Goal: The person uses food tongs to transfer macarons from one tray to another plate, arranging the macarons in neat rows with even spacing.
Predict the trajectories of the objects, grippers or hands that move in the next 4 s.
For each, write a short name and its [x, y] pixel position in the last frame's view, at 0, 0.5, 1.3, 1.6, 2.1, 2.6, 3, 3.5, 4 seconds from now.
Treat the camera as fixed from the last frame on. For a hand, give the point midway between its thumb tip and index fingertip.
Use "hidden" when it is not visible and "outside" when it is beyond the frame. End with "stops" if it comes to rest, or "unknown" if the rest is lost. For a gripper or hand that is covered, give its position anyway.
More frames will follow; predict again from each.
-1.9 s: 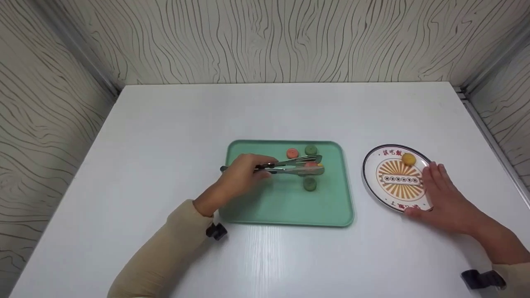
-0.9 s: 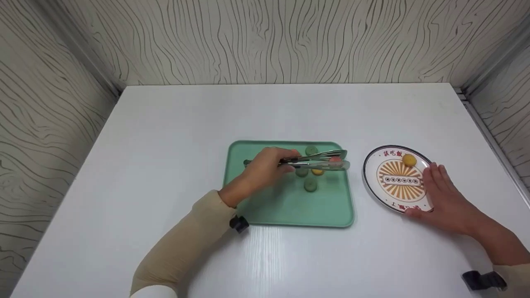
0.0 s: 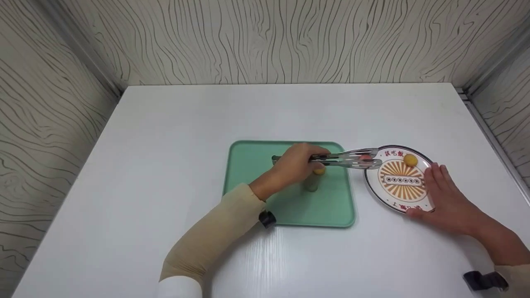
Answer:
metal food tongs: [332, 159] [341, 158] [355, 155] [360, 156] [366, 155] stops
pink macaron: [366, 158] [374, 156] [389, 154] [392, 154] [398, 153] [395, 154] stops
left hand: [334, 169] [343, 168] [358, 165] [362, 165] [369, 164] stops

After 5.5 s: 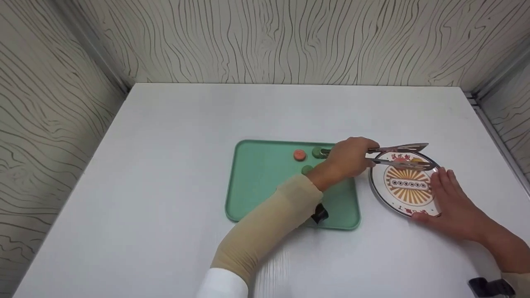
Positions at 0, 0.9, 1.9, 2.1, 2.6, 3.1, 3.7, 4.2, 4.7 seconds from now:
metal food tongs: [379, 156] [364, 149] [321, 149] [313, 149] [290, 150] [279, 150] [274, 150] stops
left hand: [383, 164] [366, 158] [324, 158] [317, 157] [295, 160] [284, 158] [279, 157] stops

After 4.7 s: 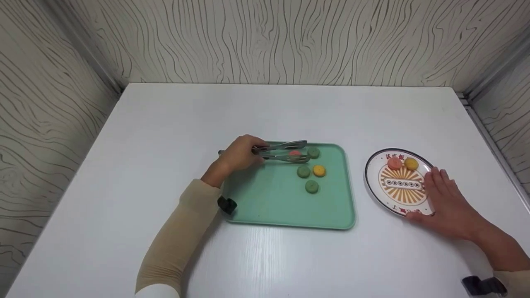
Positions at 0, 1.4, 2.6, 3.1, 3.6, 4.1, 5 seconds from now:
metal food tongs: [268, 151] [269, 151] [282, 149] [295, 149] [304, 149] [319, 150] [339, 150]
pink macaron: [295, 153] [297, 150] [314, 148] [327, 149] [337, 149] [352, 150] [372, 150]
left hand: [273, 160] [273, 159] [287, 156] [299, 157] [308, 158] [322, 158] [342, 158]

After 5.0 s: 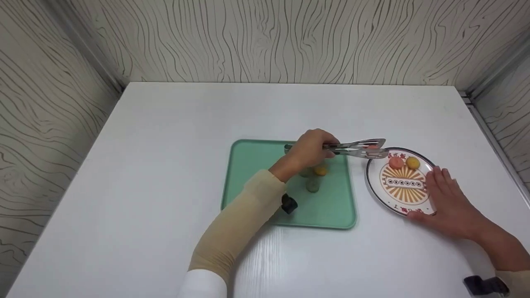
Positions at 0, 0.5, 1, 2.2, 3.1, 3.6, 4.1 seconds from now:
metal food tongs: [340, 149] [349, 150] [353, 152] [353, 155] [354, 155] [357, 156] [362, 158]
pink macaron: [373, 149] [381, 151] [383, 153] [382, 158] [383, 159] [384, 160] [387, 162]
left hand: [343, 157] [351, 158] [354, 161] [354, 162] [354, 163] [358, 164] [365, 165]

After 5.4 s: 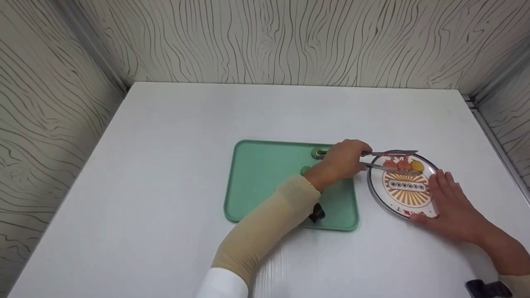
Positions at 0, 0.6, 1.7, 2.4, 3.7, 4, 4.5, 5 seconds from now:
metal food tongs: [372, 160] [367, 157] [347, 154] [327, 154] [290, 161] [283, 162] [276, 164] [276, 166]
left hand: [375, 167] [369, 165] [349, 163] [330, 164] [294, 169] [288, 171] [280, 172] [280, 174]

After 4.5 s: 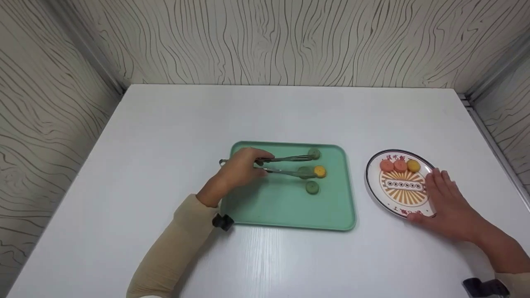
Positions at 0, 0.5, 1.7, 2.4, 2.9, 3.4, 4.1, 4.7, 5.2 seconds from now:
metal food tongs: [272, 165] [273, 167] [275, 169] [274, 169] [274, 168] [275, 166] [291, 159] [312, 157] [332, 160]
green macaron: [304, 171] [304, 171] [304, 171] [304, 171] [304, 170] [306, 167] [325, 158] [346, 156] [366, 161]
left hand: [277, 173] [277, 175] [280, 177] [279, 178] [279, 177] [279, 174] [296, 167] [316, 166] [335, 169]

